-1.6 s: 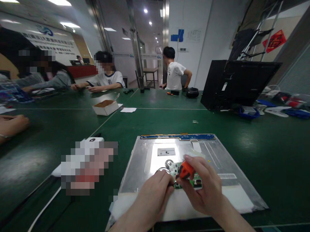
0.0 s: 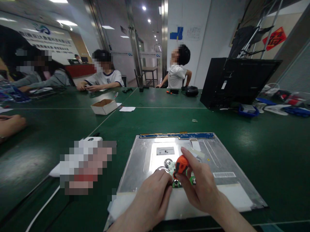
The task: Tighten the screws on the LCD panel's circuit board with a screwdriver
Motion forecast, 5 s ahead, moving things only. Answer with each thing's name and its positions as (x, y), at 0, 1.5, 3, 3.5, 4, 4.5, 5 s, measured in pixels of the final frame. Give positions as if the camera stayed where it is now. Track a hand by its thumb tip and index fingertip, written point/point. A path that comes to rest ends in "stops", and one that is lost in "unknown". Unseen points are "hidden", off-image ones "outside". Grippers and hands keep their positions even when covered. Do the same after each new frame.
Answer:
orange and black screwdriver: (181, 166) (181, 169) (219, 163) (217, 163) (232, 151) (236, 141) (234, 139)
small metal screw: (167, 151) (167, 151) (167, 151) (167, 151) (167, 151) (178, 153) (188, 156)
right hand: (182, 174)/(184, 149) (180, 175)/(182, 153) (215, 168)/(240, 147) (211, 169)/(234, 148) (225, 154)/(254, 134) (230, 143)/(251, 124) (231, 140)/(248, 123)

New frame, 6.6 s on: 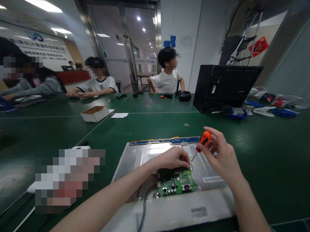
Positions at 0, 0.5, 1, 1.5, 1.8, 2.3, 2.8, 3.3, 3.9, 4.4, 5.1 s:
orange and black screwdriver: (201, 144) (202, 144) (199, 145) (197, 147) stops
right hand: (199, 144)/(202, 130) (199, 145)/(202, 130) (198, 146)/(199, 132) (196, 148)/(196, 134) (195, 147)/(196, 134) (194, 148)/(195, 135) (193, 149)/(193, 135) (194, 149)/(194, 134) (195, 149)/(193, 133) stops

